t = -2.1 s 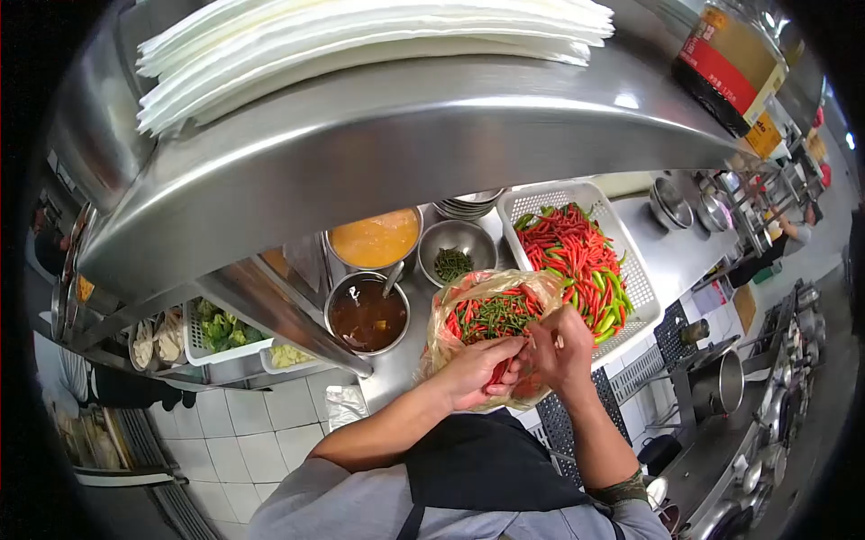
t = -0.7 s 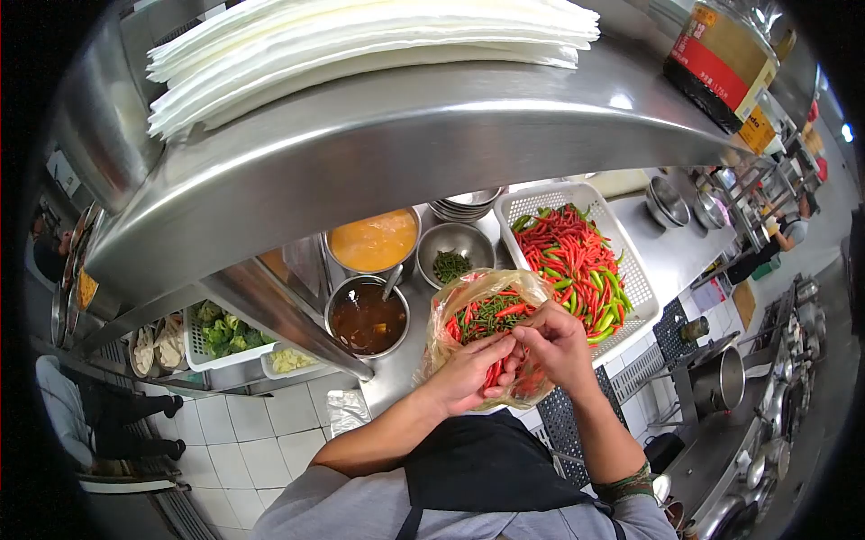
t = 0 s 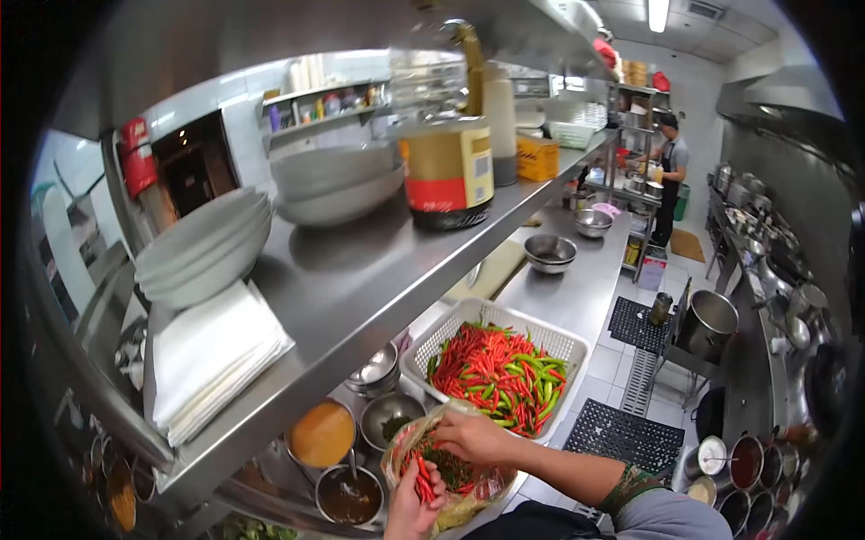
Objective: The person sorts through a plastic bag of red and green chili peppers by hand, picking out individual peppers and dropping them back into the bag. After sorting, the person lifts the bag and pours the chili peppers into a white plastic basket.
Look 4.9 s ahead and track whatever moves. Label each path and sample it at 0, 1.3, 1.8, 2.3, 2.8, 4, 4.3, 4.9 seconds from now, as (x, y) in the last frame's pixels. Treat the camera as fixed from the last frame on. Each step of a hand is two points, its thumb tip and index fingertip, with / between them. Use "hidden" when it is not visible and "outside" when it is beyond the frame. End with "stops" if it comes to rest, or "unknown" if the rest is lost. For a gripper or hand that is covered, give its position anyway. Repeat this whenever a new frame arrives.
handful of red chili peppers: (423, 479) (459, 483) (435, 476) (438, 479) (432, 477) stops
left hand: (409, 461)/(430, 467) (452, 463)/(466, 471) (424, 457)/(441, 462) (426, 461)/(439, 467) (420, 456)/(434, 459) (426, 465)/(434, 469) (429, 462)/(436, 461) (436, 470)/(444, 468)
right hand: (445, 446)/(435, 439) (468, 456)/(474, 457) (448, 444)/(456, 439) (470, 440)/(466, 435) (463, 446)/(460, 441) (476, 454)/(468, 447) (463, 446)/(456, 440) (437, 447)/(432, 437)

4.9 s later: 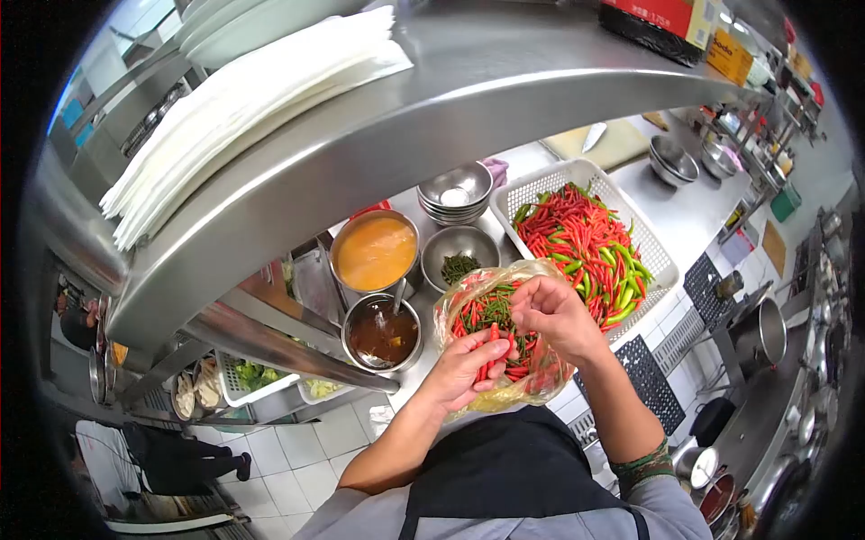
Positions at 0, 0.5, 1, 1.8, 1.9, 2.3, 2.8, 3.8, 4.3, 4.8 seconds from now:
handful of red chili peppers: (488, 356) (486, 354) (477, 350) (503, 340) (505, 332) (586, 227) hidden hidden hidden hidden
left hand: (500, 342)/(508, 342) (498, 339)/(502, 340) (477, 331)/(493, 331) (517, 322)/(520, 330) (522, 310)/(525, 317) (603, 195)/(615, 205) (564, 152)/(572, 160) (495, 421)/(496, 406) (479, 428)/(483, 416) (475, 425)/(480, 419)
right hand: (515, 315)/(514, 300) (515, 329)/(520, 325) (509, 302)/(509, 293) (544, 319)/(546, 321) (551, 312)/(552, 310) (515, 351)/(516, 345) (506, 352)/(512, 345) (532, 370)/(534, 360) (504, 382)/(499, 350) (485, 374)/(481, 351)

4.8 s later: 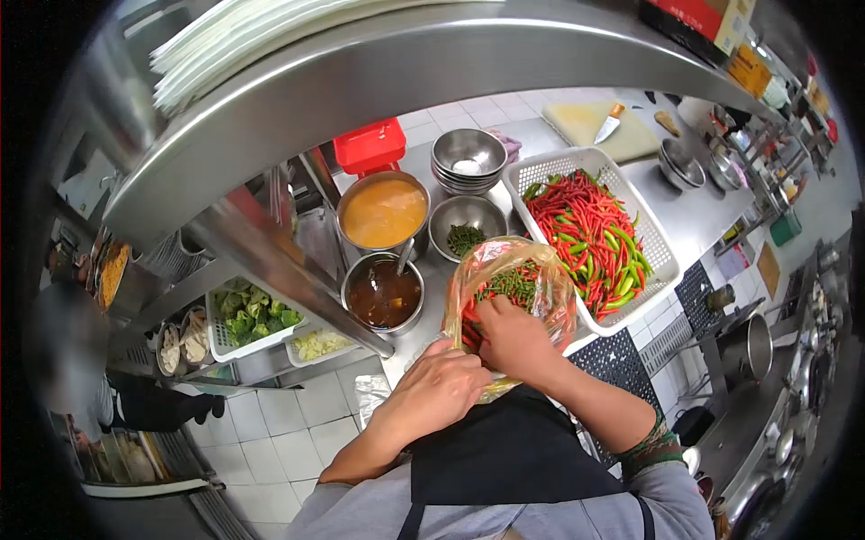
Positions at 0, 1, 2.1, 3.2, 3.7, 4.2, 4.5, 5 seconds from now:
handful of red chili peppers: hidden hidden (511, 325) (502, 300) (492, 304) (488, 306) (484, 299) (478, 297)
left hand: (479, 389)/(484, 383) (526, 376)/(528, 358) (505, 332)/(516, 328) (504, 303)/(505, 293) (503, 292)/(511, 300) (496, 291)/(508, 287) (504, 291)/(504, 293) (501, 290)/(498, 286)
right hand: (490, 339)/(487, 316) (528, 300)/(532, 290) (534, 304)/(532, 295) (519, 295)/(526, 287) (518, 292)/(528, 289) (553, 313)/(545, 303) (538, 308)/(533, 298) (516, 285)/(522, 280)

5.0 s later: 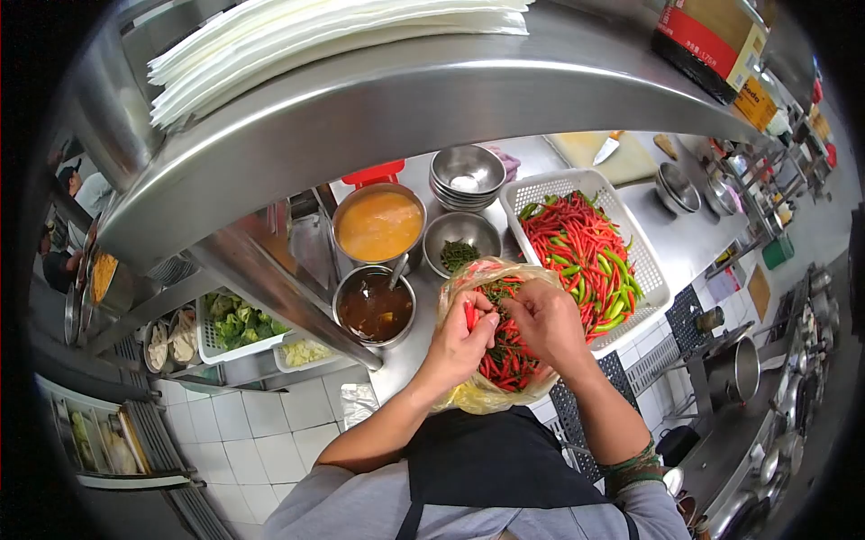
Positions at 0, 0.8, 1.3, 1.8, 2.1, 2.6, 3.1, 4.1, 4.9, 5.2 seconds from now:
handful of red chili peppers: (470, 319) (467, 331) (471, 325) (458, 333) (458, 327) (485, 333) (468, 341) (465, 337) (483, 349) (460, 337)
left hand: (494, 313)/(490, 309) (490, 319)/(498, 320) (495, 321)/(504, 322) (459, 298)/(475, 307) (456, 291)/(475, 308) (489, 315)/(505, 321) (471, 301)/(487, 316) (468, 300)/(485, 310) (490, 308)/(495, 333) (458, 297)/(477, 313)
right hand: (509, 309)/(515, 304) (509, 334)/(506, 330) (510, 313)/(515, 312) (499, 335)/(494, 330) (505, 304)/(507, 304) (521, 301)/(522, 296) (528, 330)/(533, 321) (528, 351)/(524, 340) (511, 309)/(514, 306) (518, 328)/(508, 322)

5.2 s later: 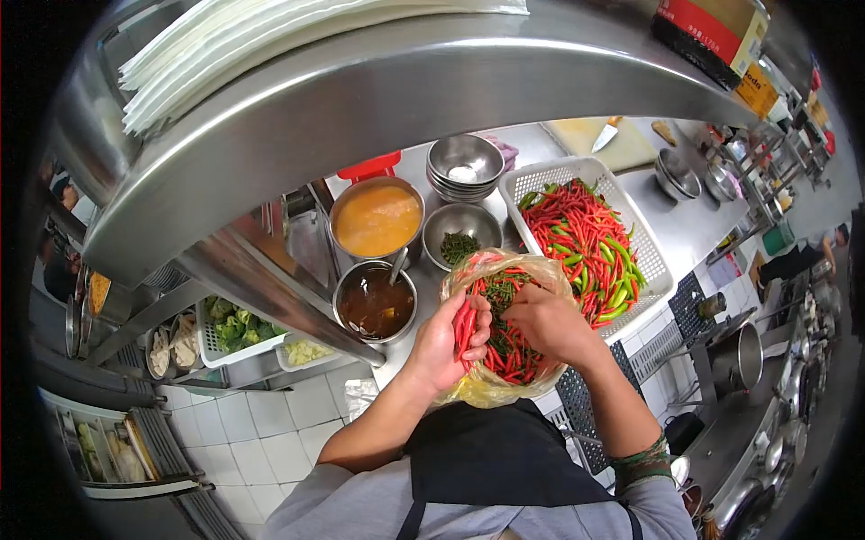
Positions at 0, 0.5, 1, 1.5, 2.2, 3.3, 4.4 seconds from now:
handful of red chili peppers: (464, 332) (472, 330) (492, 337) (475, 340) (487, 369) (468, 341) (484, 352)
left hand: (460, 291)/(480, 307) (472, 290)/(490, 303) (495, 303)/(511, 316) (474, 300)/(493, 313) (513, 334)/(518, 344) (468, 301)/(485, 317) (485, 307)/(501, 315)
right hand: (522, 320)/(512, 315) (523, 298)/(524, 294) (525, 289)/(529, 284) (523, 298)/(523, 286) (521, 323)/(516, 326) (518, 295)/(523, 296) (509, 332)/(503, 323)

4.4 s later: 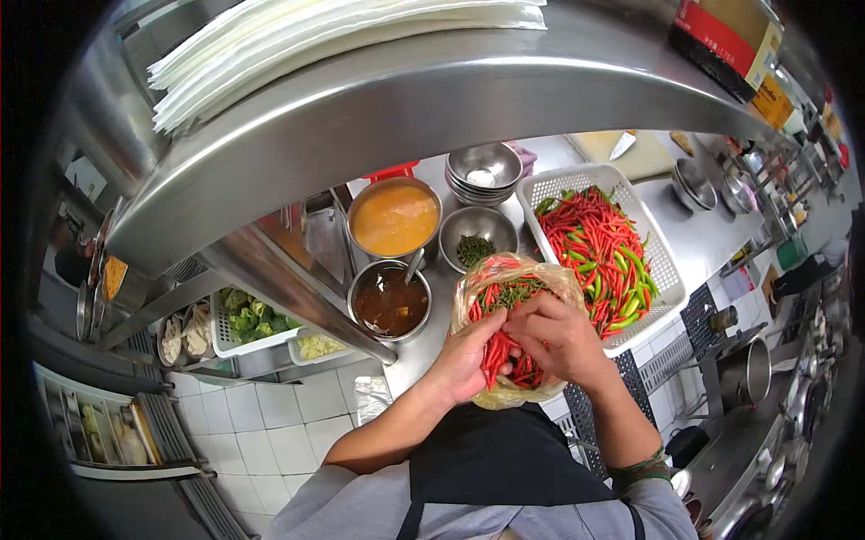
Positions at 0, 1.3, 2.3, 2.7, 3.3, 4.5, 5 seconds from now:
handful of red chili peppers: (495, 355) (488, 344) (507, 357) (502, 350) (489, 342) (510, 341) (604, 234)
left hand: (498, 310)/(513, 319) (503, 317)/(513, 320) (526, 334)/(539, 350) (522, 320)/(528, 330) (498, 310)/(510, 311) (531, 312)/(537, 318) (619, 200)/(631, 211)
right hand: (520, 337)/(514, 327) (537, 335)/(543, 335) (546, 318)/(553, 323) (534, 309)/(543, 304) (536, 318)/(537, 313) (554, 311)/(558, 312) (524, 343)/(526, 337)

